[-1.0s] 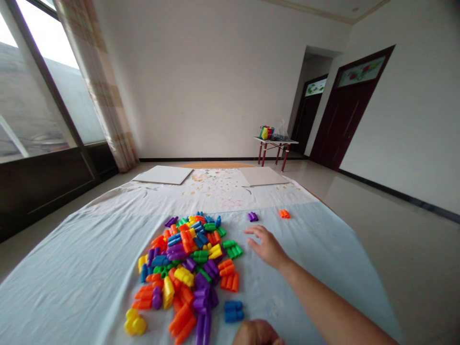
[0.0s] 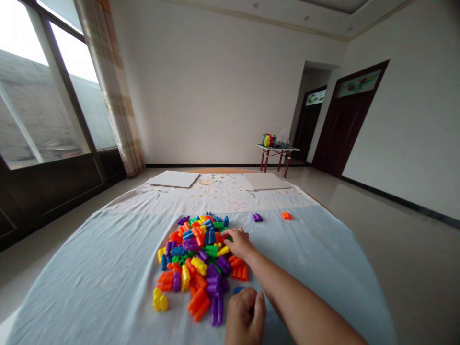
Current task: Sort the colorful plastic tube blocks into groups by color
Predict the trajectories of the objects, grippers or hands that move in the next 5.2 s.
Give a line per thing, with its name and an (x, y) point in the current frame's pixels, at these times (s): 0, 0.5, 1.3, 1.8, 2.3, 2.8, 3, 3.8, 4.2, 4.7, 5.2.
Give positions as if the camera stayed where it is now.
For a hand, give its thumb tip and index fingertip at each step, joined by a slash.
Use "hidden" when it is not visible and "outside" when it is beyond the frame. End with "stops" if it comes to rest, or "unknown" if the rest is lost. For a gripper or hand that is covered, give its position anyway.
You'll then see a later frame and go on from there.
yellow tube block: (199, 265) (199, 265) (198, 267) (204, 266) (212, 254) (254, 248) (254, 247) (301, 232) stops
left hand: (259, 293)/(258, 320) (262, 293)/(259, 320) (257, 291)/(256, 317) (262, 295)/(261, 322) (273, 313)/(267, 332) (275, 305)/(273, 333) (274, 303)/(273, 332) (271, 300)/(271, 328) stops
right hand: (226, 242)/(221, 237) (228, 254)/(223, 249) (204, 277)/(199, 264) (236, 250)/(226, 247) (218, 258)/(214, 251) (272, 254)/(259, 248) (262, 258)/(253, 241) (302, 237)/(298, 226) (305, 239)/(299, 229) stops

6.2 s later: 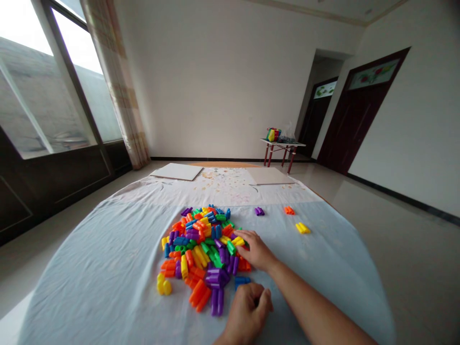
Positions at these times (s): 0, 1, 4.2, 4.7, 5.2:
orange tube block: (244, 265) (248, 267) (297, 205) stops
right hand: (239, 247)/(233, 236) (250, 280)/(244, 262) (302, 214)/(297, 211) (293, 218)/(285, 214) (261, 239)/(254, 232)

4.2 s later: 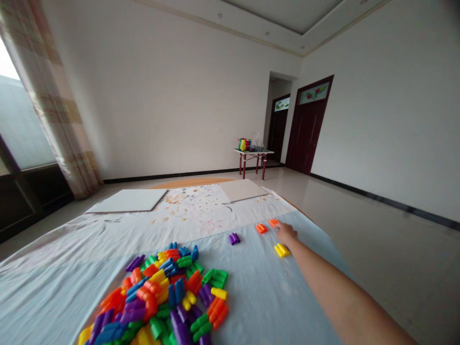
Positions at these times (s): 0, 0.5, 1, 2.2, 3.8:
orange tube block: (217, 311) (217, 311) (217, 311) (234, 307) (262, 224)
right hand: (281, 231)/(275, 227) (273, 239)/(263, 235) (239, 284)/(229, 275) (229, 336)/(227, 303) (261, 227)/(265, 219)

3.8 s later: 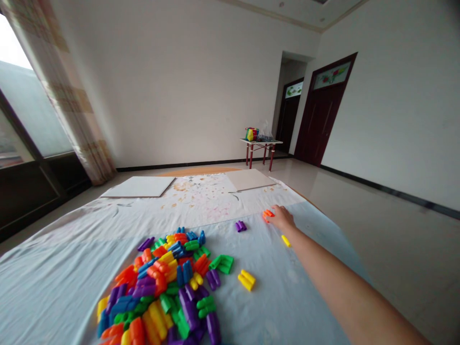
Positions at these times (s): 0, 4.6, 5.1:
right hand: (267, 216)/(272, 209) (290, 243)/(293, 231) (288, 243)/(292, 235)

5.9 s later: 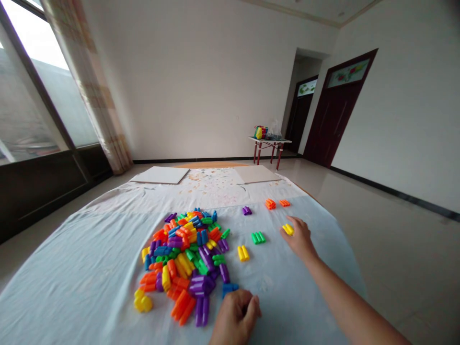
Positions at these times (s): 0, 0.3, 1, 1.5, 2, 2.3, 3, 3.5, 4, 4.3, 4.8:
green tube block: hidden hidden hidden (209, 253) (214, 254) (223, 248) (218, 257) stops
green tube block: hidden hidden hidden (221, 255) (228, 258) (237, 248) (228, 265) (223, 273) stops
left hand: (257, 294)/(258, 320) (256, 301)/(256, 326) (258, 319)/(250, 333) (253, 298)/(252, 322) (209, 261)/(211, 267) (199, 260)/(204, 265) (204, 258)/(189, 248) (239, 284)/(243, 295) (256, 314)/(258, 330) (251, 294)/(253, 315) (226, 290)/(231, 298)
right hand: (284, 229)/(286, 219) (236, 254)/(226, 251) (213, 273)/(213, 264) (220, 260)/(218, 254) (227, 266)/(226, 257) (236, 254)/(235, 248) (231, 261)/(228, 255) (230, 270)/(227, 269) (229, 262)/(225, 262) (221, 262)/(216, 262) (186, 272)/(185, 258)

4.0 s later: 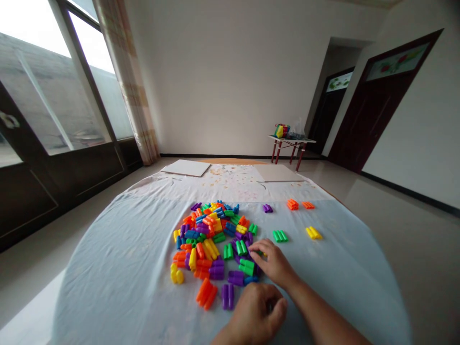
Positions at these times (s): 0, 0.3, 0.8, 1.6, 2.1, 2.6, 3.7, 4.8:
yellow tube block: (265, 246) (265, 246) (265, 246) (265, 246) (265, 246) (265, 246) (265, 246) (283, 242)
yellow tube block: (211, 249) (211, 249) (209, 248) (260, 259) (262, 256) (280, 258) (310, 227) (313, 227)
left hand: (280, 304)/(282, 319) (277, 284)/(279, 303) (257, 274)/(260, 282) (237, 249)/(231, 244) (254, 263)/(254, 261) (264, 287)/(267, 285) (264, 286)/(265, 284) (269, 294)/(273, 296)
right hand: (252, 253)/(248, 252) (245, 251)/(240, 250) (212, 255)/(211, 242) (263, 262)/(252, 250) (259, 263)/(260, 251) (284, 268)/(272, 250) (320, 233)/(309, 222) (288, 252)/(280, 237)

